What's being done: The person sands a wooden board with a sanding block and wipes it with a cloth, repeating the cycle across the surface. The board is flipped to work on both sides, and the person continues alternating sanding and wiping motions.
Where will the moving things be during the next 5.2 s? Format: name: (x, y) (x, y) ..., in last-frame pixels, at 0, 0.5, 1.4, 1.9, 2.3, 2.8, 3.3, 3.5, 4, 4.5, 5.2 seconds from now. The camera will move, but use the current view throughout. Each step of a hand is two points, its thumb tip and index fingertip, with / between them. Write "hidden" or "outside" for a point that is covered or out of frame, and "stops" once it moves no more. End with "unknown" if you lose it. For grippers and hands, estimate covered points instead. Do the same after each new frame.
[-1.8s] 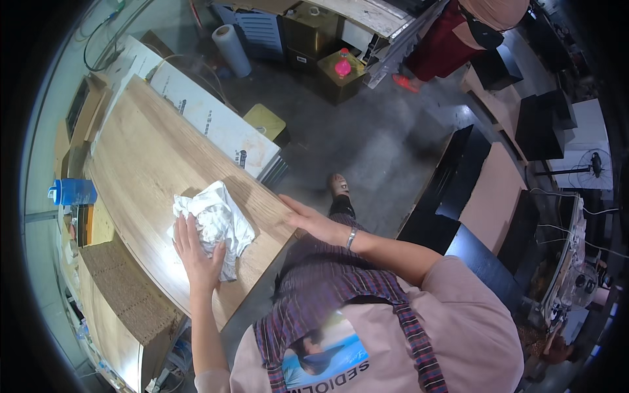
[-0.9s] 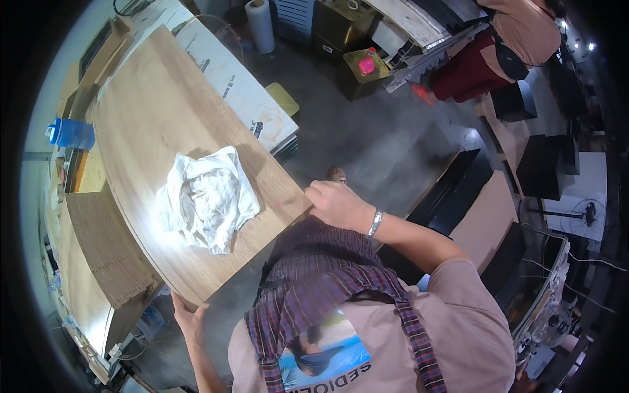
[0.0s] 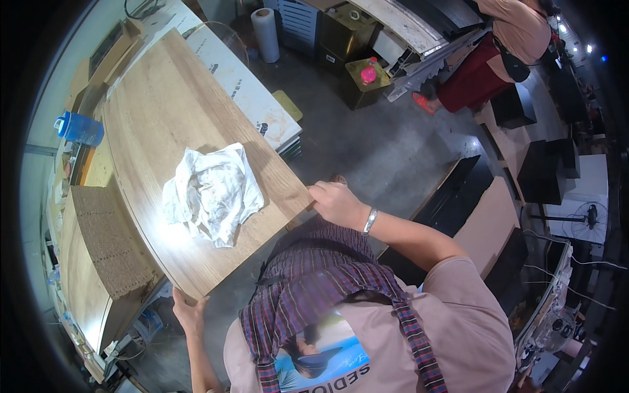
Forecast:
white cloth: (213, 195) (213, 195) (213, 195) (213, 195) (231, 193) (228, 205) (225, 217) (202, 295) (183, 355) (91, 301) (80, 286)
wooden board: (187, 157) (188, 157) (189, 158) (96, 197) stops
left hand: (206, 299)/(179, 281) (210, 297)/(188, 280) (208, 294)/(189, 284) (183, 229)/(156, 199) (265, 207)/(243, 171) (199, 256)/(181, 252) (235, 222)/(216, 206) (216, 300)/(208, 289) (178, 360)/(169, 354) (90, 299)/(81, 292) (77, 288)/(69, 276)
right hand: (315, 205)/(317, 200) (315, 206)/(320, 195) (317, 202)/(317, 196) (314, 201)/(317, 198) (324, 203)/(327, 199) (276, 175)/(284, 170) (269, 178)/(267, 170) (302, 187)/(299, 167) (153, 269)/(131, 249) (115, 294)/(98, 283) (111, 310)/(100, 277)

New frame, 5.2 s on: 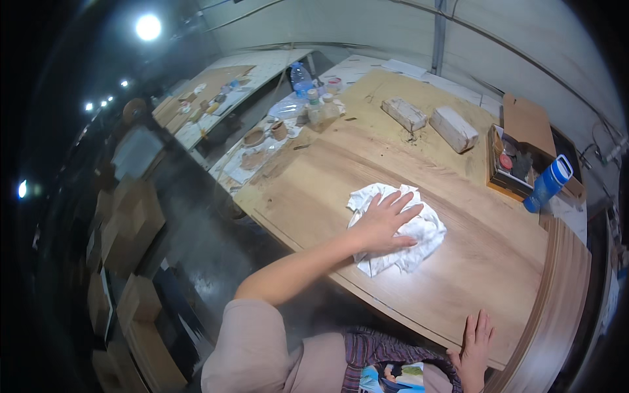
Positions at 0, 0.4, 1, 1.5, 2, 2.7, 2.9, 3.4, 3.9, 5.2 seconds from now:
white cloth: (397, 229) (411, 240) (411, 240) (411, 240) (392, 227) (275, 180) (279, 188) (282, 187) (272, 182) (445, 207)
sanding block: hidden hidden (273, 175) (386, 219) (441, 241) (367, 122) (349, 118) (358, 126) (410, 143) (552, 242)
left hand: (410, 237)/(416, 208) (271, 177)/(271, 168) (277, 182)/(271, 169) (365, 228)/(383, 199) (393, 262)/(421, 234) (266, 171)/(269, 166) (270, 178)/(275, 175) (271, 178)/(276, 175) (263, 173)/(268, 168) (457, 218)/(470, 201)
right hand: (444, 348)/(473, 315) (432, 346)/(462, 333) (421, 357)/(456, 343) (374, 233)/(386, 216) (446, 247)/(448, 230) (365, 126)/(371, 125) (347, 122)/(353, 122) (358, 129)/(362, 131) (407, 147)/(409, 152) (552, 235)/(550, 239)

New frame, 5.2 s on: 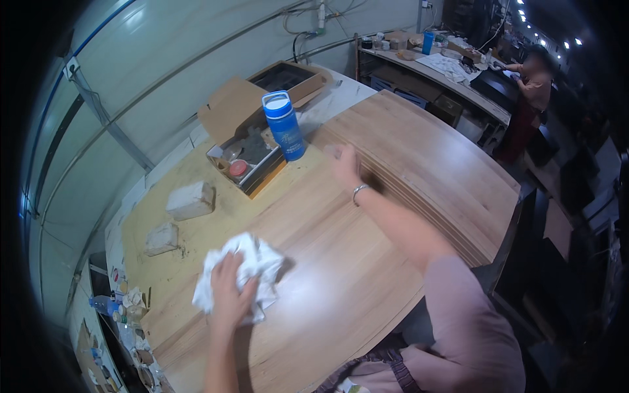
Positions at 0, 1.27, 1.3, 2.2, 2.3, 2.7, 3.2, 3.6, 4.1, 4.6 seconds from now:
white cloth: (241, 277) (189, 290) (193, 287) (198, 282) (198, 280) (198, 280) (197, 286) (200, 326) (179, 358) (179, 358)
sanding block: (336, 152) (253, 210) (257, 207) (417, 315) (393, 337) (457, 255) (373, 349) outside outside outside
left hand: (251, 280)/(240, 257) (190, 295)/(181, 280) (206, 290)/(196, 272) (203, 285)/(198, 267) (202, 284)/(197, 266) (202, 282)/(196, 266) (206, 285)/(199, 269) (217, 325)/(211, 312) (156, 377)/(148, 363) outside/(181, 389)
right hand: (328, 151)/(332, 153) (252, 214)/(259, 208) (254, 210)/(261, 205) (409, 314)/(414, 300) (386, 337)/(388, 325) (452, 256)/(457, 244) (369, 347)/(370, 337) outside outside (173, 372)/(155, 358)

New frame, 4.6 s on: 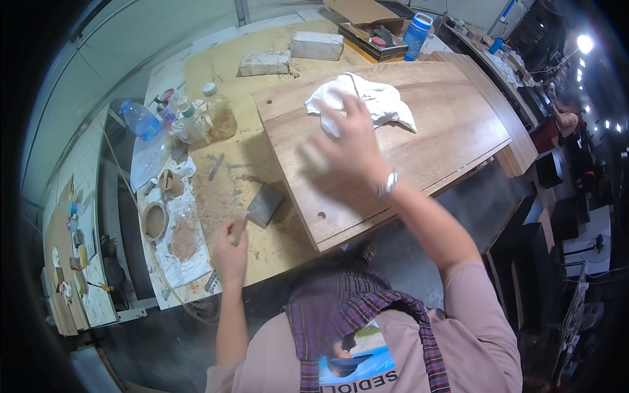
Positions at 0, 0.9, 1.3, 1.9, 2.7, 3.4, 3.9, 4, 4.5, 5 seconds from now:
white cloth: (366, 102) (367, 224) (473, 176) (519, 146) (445, 71) (383, 80) (248, 75) (305, 63) (391, 66) (244, 115)
wooden board with groove: (388, 138) (388, 138) (388, 138) (388, 138) (388, 138) (388, 138) (388, 138) (388, 138) (401, 131) (402, 143)
left hand: (244, 235)/(233, 220) (241, 198)/(238, 184) (218, 193)/(219, 185) (397, 122)/(399, 111) (413, 76)/(413, 61) (363, 98)/(355, 80) (235, 97)/(224, 91) (284, 81)/(276, 74) (371, 76)/(371, 64) (226, 141)/(217, 108)
right hand: (315, 137)/(317, 102) (354, 249)/(339, 233) (462, 186)/(463, 167) (520, 145)/(520, 136) (459, 185)/(457, 150) (468, 177)/(464, 153) (467, 177)/(465, 155) (468, 176)/(465, 153) (460, 175)/(461, 163) (476, 174)/(476, 163)

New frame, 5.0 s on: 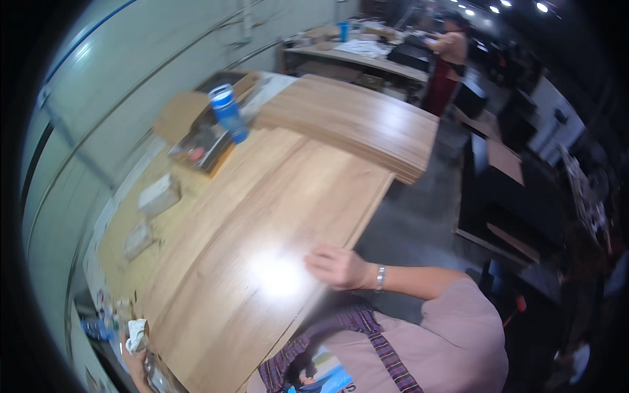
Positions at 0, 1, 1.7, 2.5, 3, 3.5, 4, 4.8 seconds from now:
white cloth: (137, 335) outside (190, 367) (188, 363) (196, 368) outside outside (189, 384)
wooden board with groove: (265, 251) (200, 250) (232, 263) (237, 242) (234, 265) (250, 254) stops
left hand: (145, 348)/(125, 327) (140, 379)/(146, 384) (178, 350)/(174, 359) (175, 348)/(171, 351) (174, 352)/(172, 354) outside outside (203, 389)/(190, 382)
right hand: (321, 273)/(311, 264) (149, 140)/(168, 129) (218, 170)/(220, 163) (317, 131)/(324, 127) (261, 216)/(245, 201) (182, 383)/(172, 385) (192, 386)/(192, 389) (140, 299)/(141, 292)

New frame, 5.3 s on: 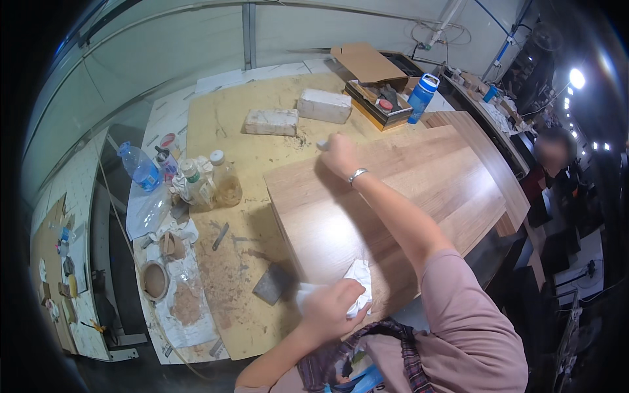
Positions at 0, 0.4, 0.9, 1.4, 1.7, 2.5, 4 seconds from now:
white cloth: (346, 290) (348, 290) (333, 287) (374, 241) (364, 171) (375, 153) (243, 295)
sanding block: (323, 145) (329, 147) (382, 133) (418, 122) (455, 125) (498, 224) (317, 364)
left hand: (367, 304)/(361, 290) (360, 306)/(355, 294) (328, 299)/(323, 284) (375, 237)/(365, 226) (370, 154)/(364, 147) (385, 134)/(377, 133) (230, 282)/(226, 270)
right hand: (316, 152)/(318, 154) (333, 152)/(333, 152) (387, 138)/(386, 139) (424, 126)/(422, 125) (457, 130)/(458, 129) (496, 227)/(500, 218) (332, 364)/(333, 359)

